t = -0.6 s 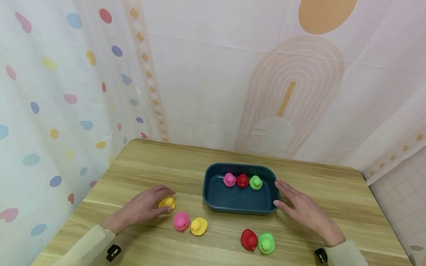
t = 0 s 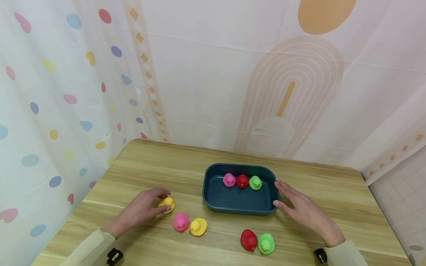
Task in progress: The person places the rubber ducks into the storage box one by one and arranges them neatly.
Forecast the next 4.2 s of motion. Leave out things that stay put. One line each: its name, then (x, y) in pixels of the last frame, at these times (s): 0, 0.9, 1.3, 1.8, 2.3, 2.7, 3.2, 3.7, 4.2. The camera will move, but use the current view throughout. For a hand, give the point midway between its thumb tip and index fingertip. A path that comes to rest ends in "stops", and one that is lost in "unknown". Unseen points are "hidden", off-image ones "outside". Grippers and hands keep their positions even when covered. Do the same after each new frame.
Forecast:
yellow rubber duck: (167, 205) (169, 199) (173, 196) (180, 192) (194, 187) (200, 185) (209, 182) (214, 179) (218, 176)
left hand: (162, 200) (160, 196) (165, 194) (173, 190) (184, 187) (190, 185) (199, 181) (205, 178) (209, 174)

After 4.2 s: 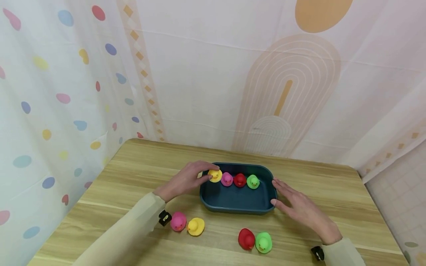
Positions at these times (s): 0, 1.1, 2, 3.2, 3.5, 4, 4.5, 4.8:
left hand: (206, 174) (207, 176) (206, 178) (200, 180) (196, 183) (186, 190) (177, 202) (176, 208)

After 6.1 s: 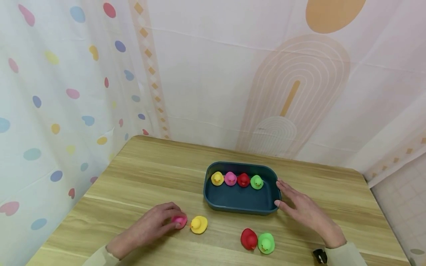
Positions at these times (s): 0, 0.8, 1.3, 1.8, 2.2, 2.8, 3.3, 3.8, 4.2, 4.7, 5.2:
pink rubber duck: (180, 220) (180, 212) (185, 209) (199, 201) (208, 196) (215, 193) stops
left hand: (175, 220) (172, 213) (177, 209) (191, 203) (199, 197) (208, 192) (209, 192) stops

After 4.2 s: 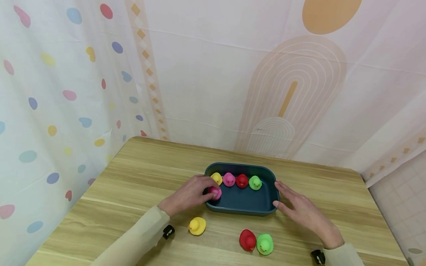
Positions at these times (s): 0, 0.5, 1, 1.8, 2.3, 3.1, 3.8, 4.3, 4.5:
left hand: (209, 193) (209, 194) (209, 195) (210, 194) (208, 192) (198, 199) (192, 212) (190, 222) (191, 227)

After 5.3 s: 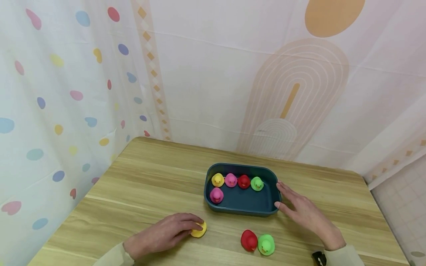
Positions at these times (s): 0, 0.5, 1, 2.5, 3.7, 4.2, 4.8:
yellow rubber duck: (198, 228) (198, 230) (201, 230) (217, 220) (230, 200) (230, 197) (230, 195)
left hand: (188, 230) (188, 231) (192, 232) (209, 223) (223, 201) (225, 196) (225, 195)

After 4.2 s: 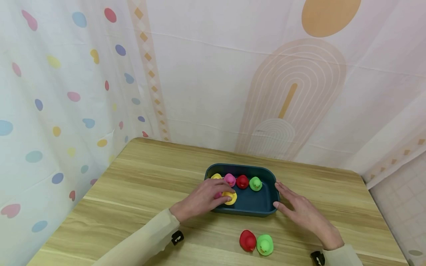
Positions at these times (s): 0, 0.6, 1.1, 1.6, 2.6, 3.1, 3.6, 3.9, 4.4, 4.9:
left hand: (223, 196) (223, 195) (223, 194) (223, 194) (222, 195) (216, 186) (202, 184) (202, 187) unknown

